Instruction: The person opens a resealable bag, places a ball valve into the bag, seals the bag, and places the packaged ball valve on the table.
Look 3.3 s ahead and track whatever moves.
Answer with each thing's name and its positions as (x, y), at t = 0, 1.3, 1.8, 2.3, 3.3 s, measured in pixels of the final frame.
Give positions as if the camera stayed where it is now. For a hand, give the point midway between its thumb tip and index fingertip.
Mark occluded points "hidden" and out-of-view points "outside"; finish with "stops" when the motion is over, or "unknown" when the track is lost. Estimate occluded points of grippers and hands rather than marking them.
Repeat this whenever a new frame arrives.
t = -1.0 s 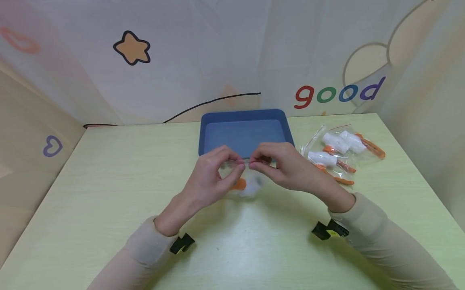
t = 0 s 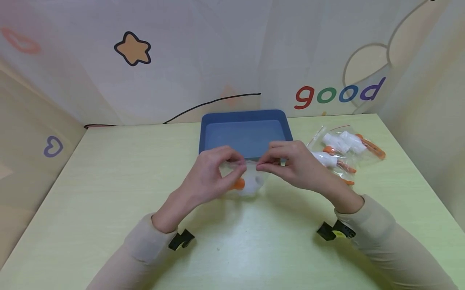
clear zip bag with white and orange ball valve: (246, 181) (248, 171) (255, 170) (275, 177) (316, 192)
left hand: (246, 166) (247, 156) (247, 158) (248, 168) (244, 187)
right hand: (260, 168) (246, 171) (255, 166) (275, 173) (314, 182)

